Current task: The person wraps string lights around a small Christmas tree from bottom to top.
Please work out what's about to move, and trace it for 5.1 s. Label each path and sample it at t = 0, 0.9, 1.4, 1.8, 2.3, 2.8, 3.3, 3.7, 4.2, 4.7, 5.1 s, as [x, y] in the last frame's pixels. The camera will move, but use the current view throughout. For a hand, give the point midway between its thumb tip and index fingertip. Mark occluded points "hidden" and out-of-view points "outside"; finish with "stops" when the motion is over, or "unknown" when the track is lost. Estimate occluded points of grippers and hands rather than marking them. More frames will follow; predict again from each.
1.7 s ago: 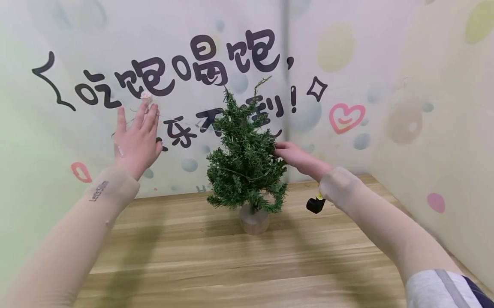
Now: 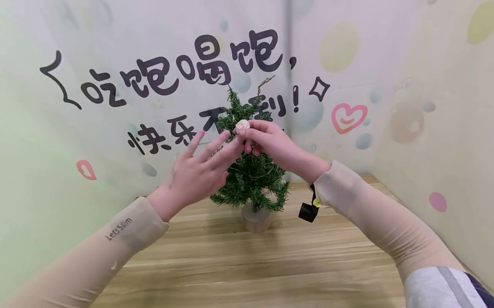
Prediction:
wire string lights with a white ball: [243, 135] [245, 132] [259, 122] [252, 118] [244, 116] [254, 113] [261, 117] [263, 116] [254, 120] [252, 126] [252, 128]
left hand: [234, 158] [214, 128] [222, 91] [208, 79] [192, 77] [210, 78] [230, 78] [236, 72] [220, 84] [217, 112] [214, 112]
right hand: [237, 134] [254, 122] [273, 113] [259, 109] [250, 105] [264, 100] [273, 100] [276, 96] [265, 93] [263, 95] [268, 105]

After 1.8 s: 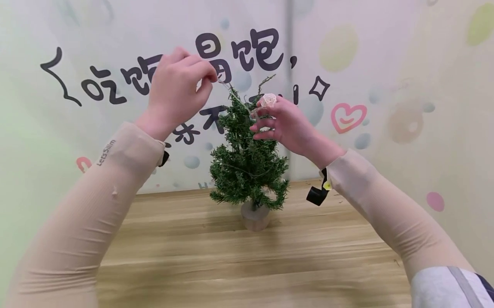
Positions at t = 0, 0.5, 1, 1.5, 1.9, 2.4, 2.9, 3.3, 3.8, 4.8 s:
wire string lights with a white ball: [253, 116] [245, 114] [255, 111] [261, 115] [264, 115] [254, 119] [252, 125] [253, 127] [247, 127] [247, 128]
left hand: [210, 77] [194, 75] [211, 76] [231, 76] [237, 71] [221, 82] [218, 111] [215, 110] [220, 106] [219, 112]
right hand: [260, 108] [251, 104] [265, 99] [273, 99] [277, 95] [266, 92] [264, 94] [269, 104] [266, 108] [255, 95]

